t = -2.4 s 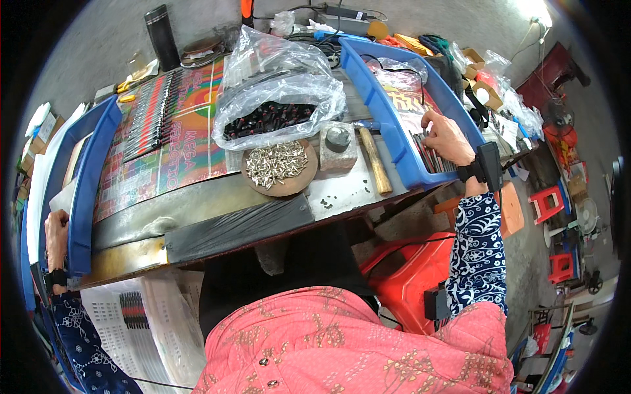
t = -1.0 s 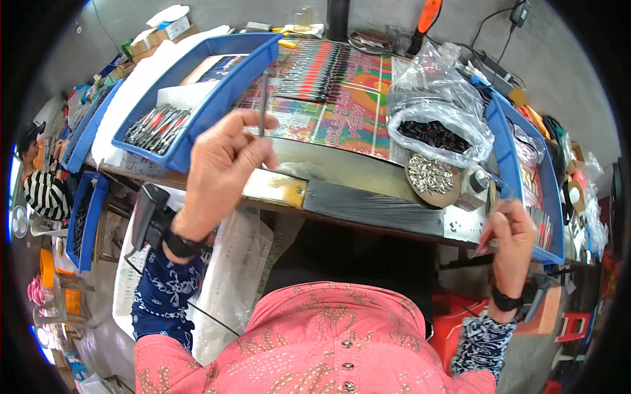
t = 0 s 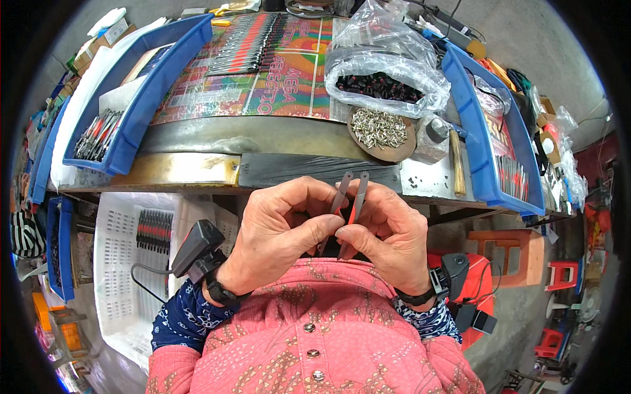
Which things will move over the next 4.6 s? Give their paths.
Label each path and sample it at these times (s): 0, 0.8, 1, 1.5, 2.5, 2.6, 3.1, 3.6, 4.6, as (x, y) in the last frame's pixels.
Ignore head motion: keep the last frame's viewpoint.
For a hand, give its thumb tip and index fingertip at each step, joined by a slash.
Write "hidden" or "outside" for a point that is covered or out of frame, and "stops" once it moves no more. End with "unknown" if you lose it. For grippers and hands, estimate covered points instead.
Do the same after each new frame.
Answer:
metal compass leg with red and black grip: (336, 207) (334, 213) (334, 213) (334, 211) (331, 205) (335, 192) (338, 88) (335, 68) (338, 161)
metal compass leg with red and black grip: (355, 212) (344, 213) (344, 216) (342, 216) (339, 214) (342, 202) (347, 107) (343, 85) (342, 164)
left hand: (335, 215)/(339, 209) (333, 216)/(338, 210) (332, 218)/(338, 212) (331, 214)/(335, 211) (334, 205)/(335, 211) (335, 195)/(337, 198) (342, 90)/(347, 93) (340, 69)/(341, 72) (348, 174)/(348, 159)
right hand: (338, 228)/(341, 182) (328, 238)/(334, 189) (328, 238)/(334, 190) (327, 235)/(333, 189) (326, 227)/(328, 180) (329, 218)/(330, 173) (328, 116)/(327, 86) (324, 95)/(322, 74) (356, 150)/(356, 143)

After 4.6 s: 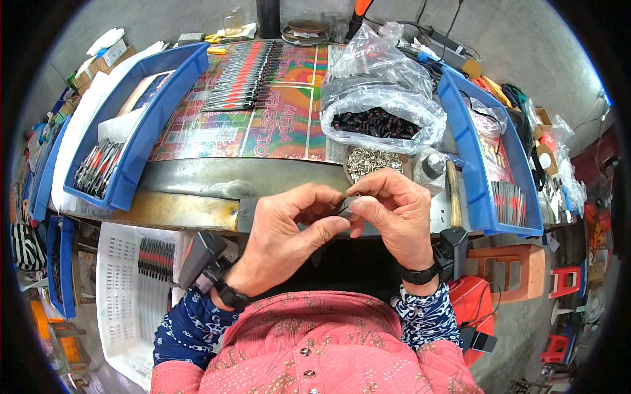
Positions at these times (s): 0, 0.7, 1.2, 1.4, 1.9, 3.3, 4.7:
metal compass leg with red and black grip: (333, 210) (318, 207) (301, 201) (298, 200) (298, 208) (318, 242) (319, 273)
metal compass leg with red and black grip: (337, 213) (320, 210) (303, 203) (300, 202) (300, 211) (319, 244) (319, 275)
black plastic compass head: hidden hidden hidden hidden hidden (351, 228) (335, 268)
left hand: (343, 223)/(343, 206) (328, 214)/(325, 199) (310, 209)/(305, 192) (307, 208)/(304, 191) (307, 217)/(304, 200) (319, 251)/(321, 234) (321, 278)/(323, 266)
right hand: (351, 200)/(350, 191) (363, 167)/(363, 165) (359, 133)/(357, 125) (358, 133)/(360, 126) (354, 131)/(358, 125) (362, 223)/(353, 216) (334, 278)/(333, 260)

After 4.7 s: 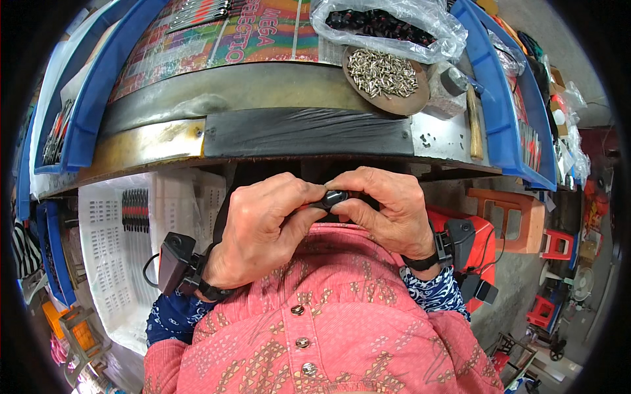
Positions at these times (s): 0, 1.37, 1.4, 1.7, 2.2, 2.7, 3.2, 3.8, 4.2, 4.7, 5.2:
metal compass leg with red and black grip: (314, 204) (305, 219) (305, 218) (304, 210) (313, 192) (296, 160) (297, 164) hidden hidden hidden hidden
metal compass leg with red and black grip: (314, 206) (306, 220) (306, 220) (305, 213) (314, 196) (298, 164) (298, 167) hidden hidden hidden hidden
black plastic compass head: (334, 197) (326, 213) (326, 213) (329, 205) (347, 185) (329, 150) (329, 154) (339, 170) (339, 178) (337, 179) (331, 177)
left hand: (317, 210)/(319, 194) (313, 222)/(315, 208) (313, 222)/(314, 208) (317, 216)/(312, 200) (324, 194)/(330, 174) (314, 169)/(310, 144) (312, 170)/(310, 147) (321, 189)/(319, 170) (324, 194)/(325, 173) (324, 196)/(325, 176) (322, 189)/(326, 169)
right hand: (334, 210)/(332, 187) (334, 217)/(330, 201) (333, 217)/(330, 201) (335, 209)/(332, 191) (372, 186)/(372, 155) (391, 122)/(394, 99) (390, 119)/(389, 103) (363, 161)/(370, 153) (351, 170)/(357, 160) (354, 179)/(353, 161) (348, 192)/(347, 162)

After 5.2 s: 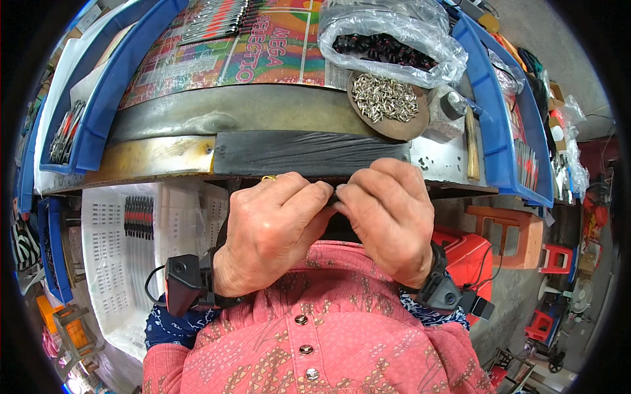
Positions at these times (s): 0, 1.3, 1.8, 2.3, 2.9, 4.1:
black plastic compass head: (333, 198) (348, 189) (340, 168) (334, 166) (334, 179) (336, 183)
left hand: (324, 209)/(328, 191) (332, 203)/(340, 182) (325, 185)/(324, 166) (319, 183)/(317, 164) (319, 195)/(312, 177) (316, 198)/(322, 180)
right hand: (349, 213)/(349, 185) (352, 186)/(352, 180) (382, 141)/(390, 120) (369, 135)/(382, 125) (386, 146)/(392, 142) (343, 190)/(352, 183)

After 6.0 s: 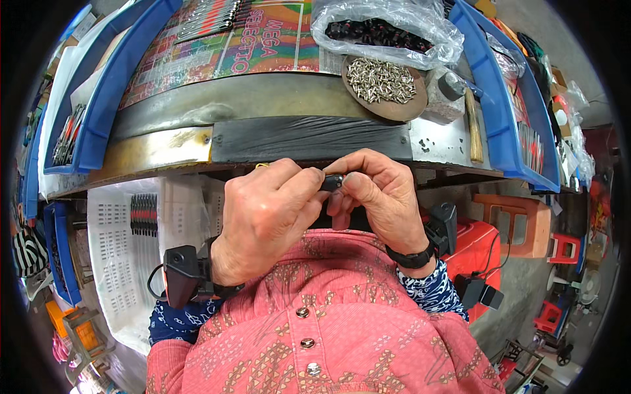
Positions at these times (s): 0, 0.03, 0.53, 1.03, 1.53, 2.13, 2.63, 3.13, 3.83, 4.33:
left hand: (314, 194)/(314, 184) (315, 195)/(314, 184) (318, 194)/(318, 184) (319, 193)/(318, 179) (314, 191)/(320, 176) (314, 188)/(315, 180) (317, 188)/(319, 177) (316, 190)/(317, 178) (327, 196)/(319, 199) (328, 199)/(319, 209)
right hand: (345, 174)/(328, 170) (345, 173)/(329, 170) (335, 173)/(334, 177) (348, 170)/(339, 171) (337, 170)/(337, 173) (342, 168)/(334, 168) (334, 173)/(333, 168) (337, 170)/(331, 172) (341, 181)/(327, 178) (332, 189)/(322, 191)

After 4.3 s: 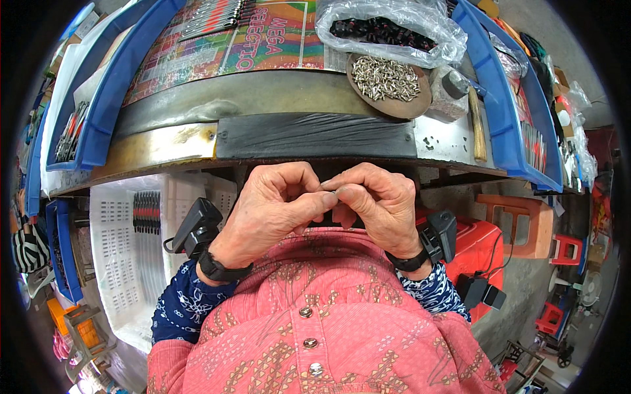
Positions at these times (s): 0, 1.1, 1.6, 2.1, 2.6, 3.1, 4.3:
metal compass leg with red and black grip: hidden hidden (295, 175) (197, 51) (213, 41) hidden (214, 38)
metal compass leg with red and black grip: hidden hidden (295, 171) (198, 54) (214, 43) hidden (215, 40)
black plastic compass head: hidden hidden (333, 168) (220, 38) (230, 33) (234, 30) (234, 30)
left hand: (332, 196)/(323, 205) (334, 188)/(324, 201) (313, 181)/(313, 152) (203, 51)/(206, 37) (211, 43)/(217, 30) (208, 36)/(211, 28) (101, 105)/(108, 88)
right hand: (337, 186)/(327, 188) (333, 186)/(327, 182) (351, 157)/(340, 149) (379, 137)/(369, 129) (368, 148)/(366, 137) (380, 146)/(373, 136) (378, 134)/(372, 132)

